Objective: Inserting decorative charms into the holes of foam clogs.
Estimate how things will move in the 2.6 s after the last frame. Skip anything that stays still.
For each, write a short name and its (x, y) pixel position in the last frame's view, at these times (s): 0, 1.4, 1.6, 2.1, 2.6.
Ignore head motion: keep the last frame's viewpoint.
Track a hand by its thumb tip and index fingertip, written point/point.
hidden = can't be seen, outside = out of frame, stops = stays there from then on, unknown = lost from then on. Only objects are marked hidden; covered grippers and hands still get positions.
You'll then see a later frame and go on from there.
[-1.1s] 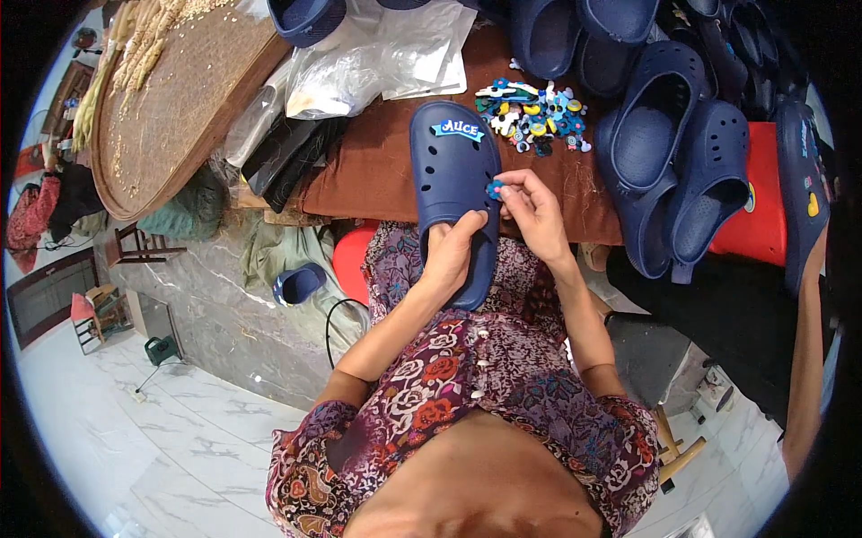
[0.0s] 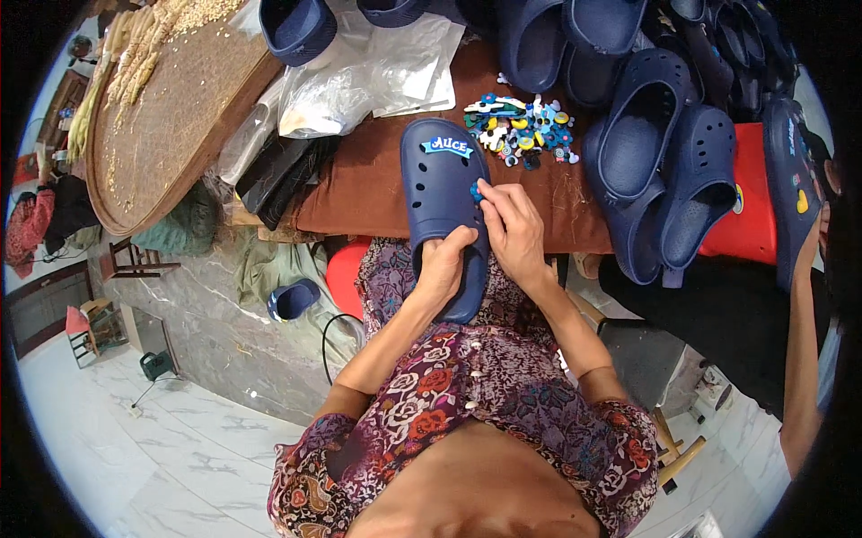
blue flower charm: (477, 191) (487, 191) (497, 202) (502, 223) (502, 223)
white cartoon charm: hidden (512, 138) (478, 178) (462, 193) (463, 190)
left hand: (472, 229)/(467, 214) (435, 204)/(450, 183) (454, 207)/(463, 185) (461, 203)/(462, 184) (473, 201)/(468, 181)
right hand: (485, 204)/(482, 184) (526, 139)/(526, 132) (498, 171)/(490, 165) (471, 183)/(466, 171) (486, 194)/(478, 174)

